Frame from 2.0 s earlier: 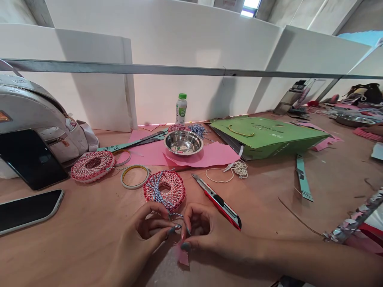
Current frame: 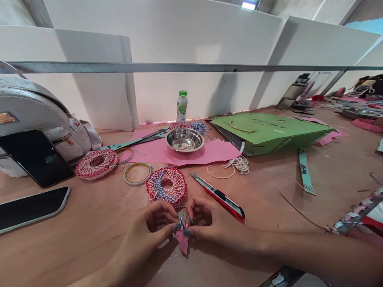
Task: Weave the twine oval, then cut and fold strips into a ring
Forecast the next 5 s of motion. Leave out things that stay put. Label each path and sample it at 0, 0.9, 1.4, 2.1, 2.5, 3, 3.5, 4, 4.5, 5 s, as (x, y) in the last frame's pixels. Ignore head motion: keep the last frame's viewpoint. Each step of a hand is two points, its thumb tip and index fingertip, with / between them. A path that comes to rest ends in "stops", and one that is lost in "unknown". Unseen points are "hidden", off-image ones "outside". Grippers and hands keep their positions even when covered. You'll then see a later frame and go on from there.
small pink paper cutout: (183, 241) (155, 232) (141, 228) (135, 228) (135, 233) (136, 240) (129, 232) stops
white tape roll with yellow core: (139, 174) (139, 174) (136, 174) (139, 163) (135, 223) (160, 227) (155, 235) (147, 243) (149, 240) (148, 231)
left hand: (186, 224)/(178, 220) (173, 236)/(176, 223) (141, 261)/(164, 253) (126, 269)/(147, 250) (121, 265)/(140, 252) (124, 267)/(138, 237) (120, 261)/(142, 248) (126, 267)/(142, 255) (121, 265)/(142, 247) (121, 272)/(136, 246)
right hand: (184, 237)/(190, 220) (190, 209)/(185, 208) (144, 167)/(138, 170) (133, 151)/(131, 153) (138, 225)/(150, 207) (148, 272)/(162, 246) (152, 240)/(152, 243) (147, 239)/(144, 240) (145, 239)/(143, 238) (149, 229)/(147, 232)

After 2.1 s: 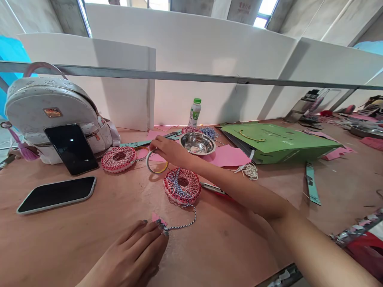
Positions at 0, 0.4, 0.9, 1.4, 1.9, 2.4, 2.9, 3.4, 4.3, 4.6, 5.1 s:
small pink paper cutout: (158, 218) (160, 222) (162, 227) (155, 220) (155, 220) (155, 220) (154, 221) (159, 230) hidden hidden hidden
white tape roll with yellow core: (157, 162) (162, 212) (184, 217) (178, 224) (172, 229) (173, 228) (173, 219) (199, 234) (195, 251) (199, 274) outside
left hand: (153, 252)/(169, 238) (150, 247)/(167, 237) (152, 249)/(168, 224) (148, 244)/(169, 233) (154, 249)/(169, 240) (149, 248)/(169, 234) (149, 253)/(164, 231) (149, 229)/(158, 214) (195, 243)/(196, 252) (205, 249)/(205, 259) (211, 286)/outside
right hand: (154, 151)/(152, 152) (170, 213)/(174, 200) (179, 251)/(189, 233) (180, 227)/(179, 230) (175, 226)/(171, 227) (173, 226)/(170, 226) (178, 217)/(174, 220) (201, 223)/(196, 226) (190, 269)/(192, 242) (201, 264)/(187, 254) outside

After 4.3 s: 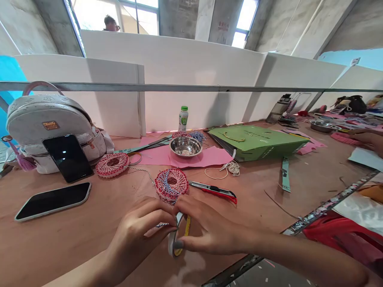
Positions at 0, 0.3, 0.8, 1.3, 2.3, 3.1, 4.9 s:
small pink paper cutout: hidden hidden hidden hidden (182, 197) hidden (232, 217)
white tape roll with yellow core: (180, 234) (181, 250) (186, 260) (188, 258) (152, 158) stops
small piece of white tape: hidden hidden (179, 246) (160, 212) (141, 210) hidden hidden
left hand: (175, 221)/(176, 228) (182, 223)/(182, 231) (181, 242)/(178, 250) (165, 214)/(162, 216) (142, 209)/(157, 202) (190, 211)/(188, 184) unknown
right hand: (173, 244)/(176, 225) (180, 236)/(170, 232) (185, 255)/(176, 255) (181, 269)/(185, 249) (174, 175)/(172, 181) (186, 197)/(186, 197) (231, 219)/(228, 210)

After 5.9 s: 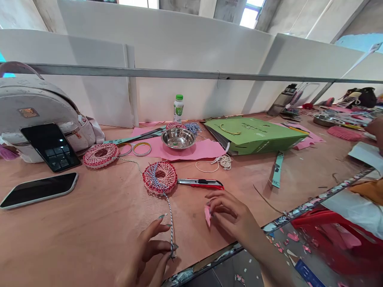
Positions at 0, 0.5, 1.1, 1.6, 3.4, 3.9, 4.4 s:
small pink paper cutout: (208, 215) (192, 222) (190, 231) (179, 263) (174, 258) (166, 254) (158, 249)
small piece of white tape: (165, 214) (163, 213) (162, 212) (154, 211) hidden hidden hidden
left hand: (167, 247)/(161, 221) (167, 243)/(159, 219) (169, 242)/(159, 218) (164, 239)/(147, 212) (172, 242)/(137, 207) unknown
right hand: (214, 212)/(212, 215) (198, 218)/(190, 220) (188, 224)/(188, 228) (171, 258)/(182, 241) (183, 198)/(181, 200) (162, 234)/(164, 229) (155, 237)/(163, 231)

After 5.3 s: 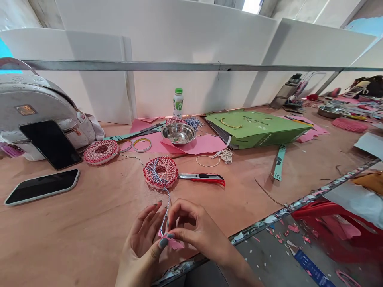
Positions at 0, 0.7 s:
left hand: (164, 230)/(155, 206) (164, 233)/(150, 214)
right hand: (163, 236)/(169, 227) (173, 233)/(161, 242)

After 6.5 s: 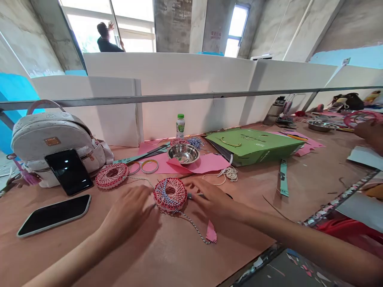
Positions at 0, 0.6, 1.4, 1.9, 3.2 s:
red, white and blue woven twine ring with cord: (170, 195) (170, 180) (175, 182) (171, 185) (153, 175)
small pink paper cutout: (211, 233) (210, 230) (207, 202) (206, 204) (197, 190)
right hand: (189, 197)/(184, 191) (176, 171)/(177, 166) (171, 164)/(168, 163) (177, 176)/(173, 170) (154, 155)/(153, 158)

